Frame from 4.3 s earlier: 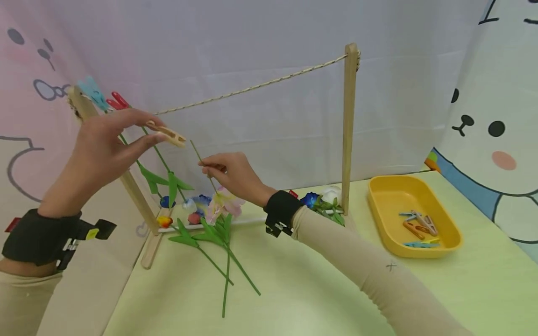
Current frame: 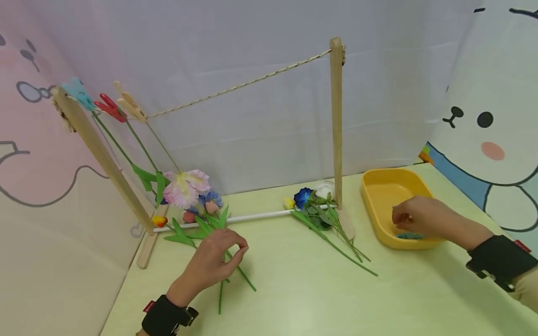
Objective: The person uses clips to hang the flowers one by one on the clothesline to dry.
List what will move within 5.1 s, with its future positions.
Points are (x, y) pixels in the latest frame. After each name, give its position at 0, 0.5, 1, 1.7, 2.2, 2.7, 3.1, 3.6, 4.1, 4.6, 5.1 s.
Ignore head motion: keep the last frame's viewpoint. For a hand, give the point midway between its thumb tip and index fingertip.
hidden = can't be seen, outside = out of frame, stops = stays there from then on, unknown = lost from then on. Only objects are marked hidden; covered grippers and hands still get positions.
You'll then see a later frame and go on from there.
light blue clothespin: (409, 236) (400, 236) (393, 217) (354, 220) (311, 249) (297, 255) (294, 254) (296, 256) (289, 254) (289, 256) (283, 256)
yellow tulip: (319, 231) (319, 231) (319, 231) (319, 231) (319, 231) (319, 231) (319, 231) (319, 231) (319, 231) (319, 231) (306, 232)
left hand: (245, 250) (257, 260) (260, 262) (275, 262) (293, 261) (293, 261) (288, 254) (290, 259) (284, 254) (283, 256) (278, 256)
right hand: (395, 228) (396, 237) (390, 220) (354, 217) (313, 245) (301, 251) (303, 254) (303, 257) (327, 237) (337, 239) (326, 238)

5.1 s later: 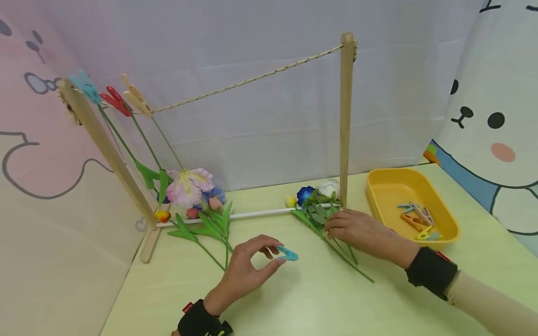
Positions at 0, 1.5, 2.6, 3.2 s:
light blue clothespin: (288, 254) (281, 253) (228, 208) (191, 166)
yellow tulip: (319, 231) (305, 231) (261, 205) (229, 188)
left hand: (282, 254) (276, 253) (220, 210) (186, 171)
right hand: (331, 237) (317, 251) (262, 199) (231, 179)

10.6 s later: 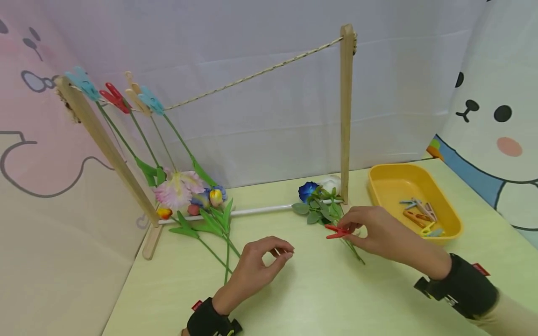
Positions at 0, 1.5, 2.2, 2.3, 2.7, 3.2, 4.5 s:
red clothespin: (338, 231) (243, 241) (213, 234) (213, 234) (211, 232) (201, 229) hidden
left hand: (292, 254) (237, 244) (206, 238) (205, 237) (205, 236) (194, 233) unknown
right hand: (339, 237) (277, 252) (251, 266) (248, 266) (244, 270) (241, 272) unknown

